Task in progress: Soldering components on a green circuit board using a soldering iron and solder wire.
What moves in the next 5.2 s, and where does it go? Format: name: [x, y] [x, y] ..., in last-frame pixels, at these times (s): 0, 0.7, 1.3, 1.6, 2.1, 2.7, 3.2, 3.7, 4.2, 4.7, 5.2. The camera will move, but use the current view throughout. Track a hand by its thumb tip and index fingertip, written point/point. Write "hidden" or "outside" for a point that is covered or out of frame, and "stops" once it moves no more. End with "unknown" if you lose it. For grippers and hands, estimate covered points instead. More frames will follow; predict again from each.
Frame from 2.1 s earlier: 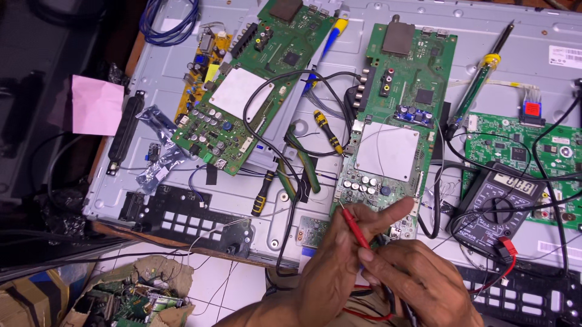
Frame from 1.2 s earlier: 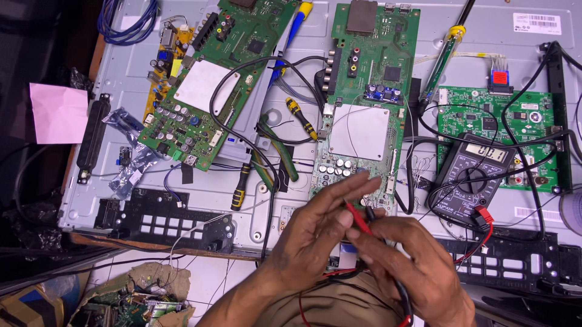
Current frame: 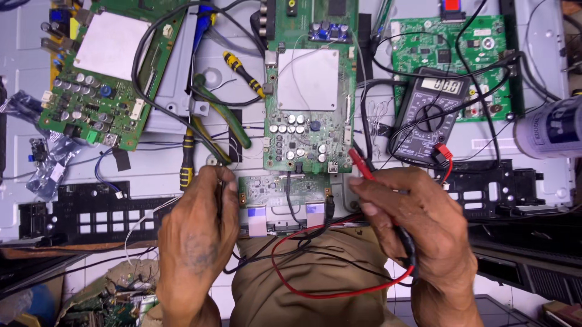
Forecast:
red and black multimeter probes: [377, 189] [382, 197] [350, 172] [334, 167] [330, 165] [330, 166] [349, 156] [339, 161] [324, 190] [319, 174] [319, 168]
black barrel plug with cable: [329, 209] [336, 214] [323, 192] [306, 178] [304, 174] [307, 172] [309, 182] [309, 182] [308, 184] [307, 186] [312, 182]
left hand: [230, 187]/[227, 184] [337, 223]/[321, 218] [324, 213]/[302, 161] [311, 202]/[301, 162] [311, 197]/[301, 163] [311, 191]/[304, 165] [319, 209]/[305, 172] [318, 205]/[301, 171] [309, 196]/[314, 175] [307, 199]/[296, 207] [310, 198]/[302, 206]
right hand: [370, 199]/[361, 185] [373, 208]/[361, 186] [338, 190]/[332, 166] [332, 192]/[318, 162] [332, 191]/[315, 161] [328, 188]/[314, 162] [339, 219]/[328, 160] [331, 203]/[319, 164] [323, 208]/[309, 192] [326, 199]/[308, 169] [327, 187]/[309, 170]

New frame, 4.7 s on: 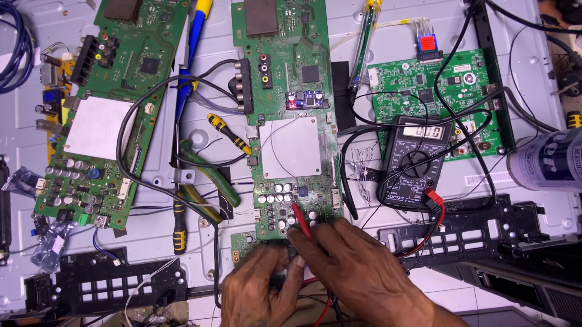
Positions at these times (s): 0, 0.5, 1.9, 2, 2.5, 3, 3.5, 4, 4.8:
red and black multimeter probes: [306, 232] [305, 226] [313, 250] [305, 262] [342, 247] [349, 216] [356, 210] [341, 209] [346, 215]
black barrel plug with cable: [291, 254] [295, 252] hidden hidden [302, 260] [301, 266] [298, 284] [296, 257] [297, 254]
left hand: [297, 258]/[287, 266] [298, 260]/[293, 266] [308, 277]/[292, 238] [306, 280]/[275, 226] [313, 275]/[285, 227] [316, 283]/[290, 266] [312, 310]/[299, 291] [305, 273]/[284, 229] [306, 270]/[287, 231]
right hand: [316, 256]/[294, 229] [315, 246]/[296, 230] [312, 281]/[291, 253] [315, 311]/[292, 267] [333, 237]/[320, 218] [335, 217]/[322, 192] [338, 214]/[328, 189] [321, 208]/[310, 183] [326, 217]/[315, 191]

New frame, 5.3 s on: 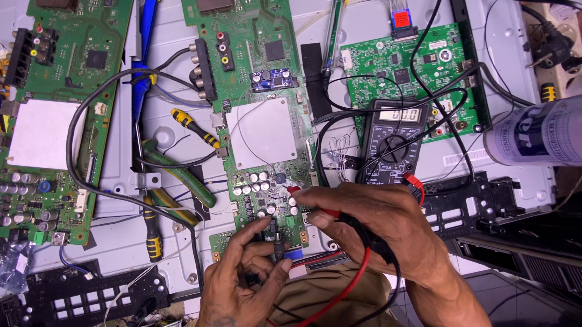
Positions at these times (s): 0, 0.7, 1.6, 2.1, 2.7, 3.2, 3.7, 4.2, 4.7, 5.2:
red and black multimeter probes: [335, 213] [297, 231] [441, 138] [406, 132] [402, 132] [410, 132] [439, 136] [346, 204] [331, 201] [323, 222]
black barrel plug with cable: [278, 249] hidden [308, 259] hidden hidden [330, 246] [296, 261] [282, 261] [279, 253] [280, 251]
black digital multimeter: [394, 148] [394, 148] [402, 151] [381, 148] [383, 149] [391, 148] stops
left hand: [287, 263]/[265, 218] [284, 263]/[251, 216] [285, 250]/[303, 250] [313, 243]/[330, 233] [338, 255]/[359, 210] [330, 270]/[339, 218] [307, 277]/[291, 226] [293, 273]/[260, 217] [288, 269]/[263, 215] [288, 267]/[266, 215]
right hand: [316, 217]/[301, 196] [289, 235]/[285, 210] [440, 177]/[430, 136] [399, 175]/[397, 155] [391, 173]/[393, 147] [413, 176]/[397, 140] [421, 178]/[426, 132] [348, 223]/[316, 198] [325, 210]/[309, 195] [323, 237]/[296, 203]

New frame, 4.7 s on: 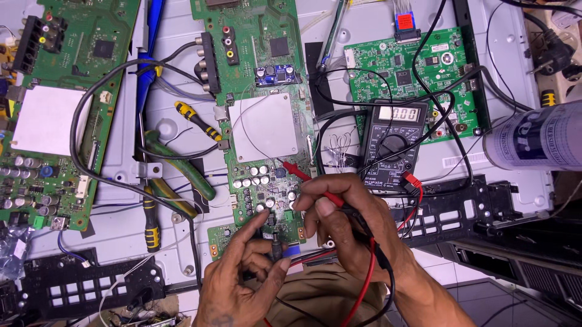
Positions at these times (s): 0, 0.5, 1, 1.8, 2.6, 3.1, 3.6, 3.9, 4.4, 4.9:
red and black multimeter probes: [329, 195] [320, 215] [327, 219] [326, 209] [294, 177] [305, 175] [296, 172] [294, 168] [297, 167] [300, 164]
left hand: [284, 264]/[262, 210] [285, 262]/[264, 210] [289, 259]/[256, 200] [283, 263]/[260, 193] [281, 263]/[261, 198] stops
right hand: [323, 204]/[308, 189] [320, 229]/[295, 196] [325, 226]/[307, 200] [314, 211]/[302, 182] [284, 183]/[274, 161] [299, 188]/[285, 160] [290, 184]/[279, 163] [289, 181]/[276, 160] [290, 179]/[280, 163] [292, 178]/[282, 162]

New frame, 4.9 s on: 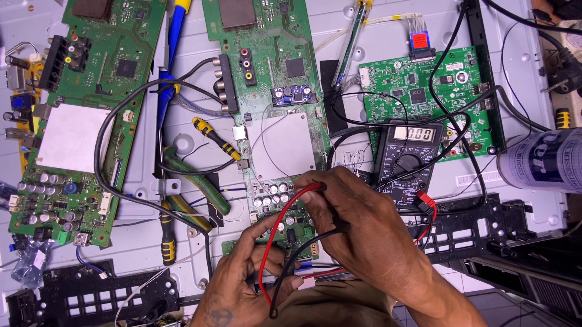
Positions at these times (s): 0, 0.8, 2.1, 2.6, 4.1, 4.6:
left hand: [301, 285]/[278, 215] [305, 279]/[278, 217] [312, 274]/[299, 231] stops

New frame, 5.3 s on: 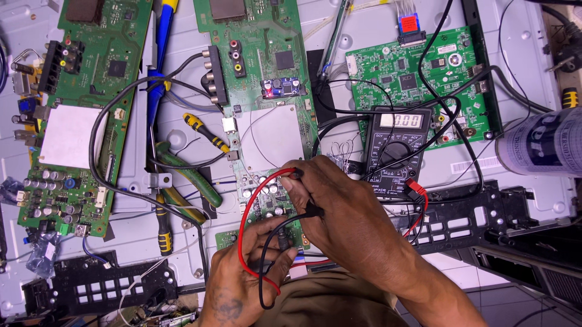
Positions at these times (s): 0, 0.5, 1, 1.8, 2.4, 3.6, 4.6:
left hand: [292, 256]/[282, 222] [292, 253]/[282, 222] [295, 255]/[284, 223] [297, 257]/[284, 221] [296, 254]/[285, 220] [296, 250]/[279, 209] [296, 252]/[275, 228]
right hand: [294, 190]/[284, 178] [294, 192]/[287, 188] [290, 191]/[286, 186] [291, 187]/[284, 176] [296, 192]/[285, 184] [306, 199]/[289, 192] [292, 196]/[295, 195]

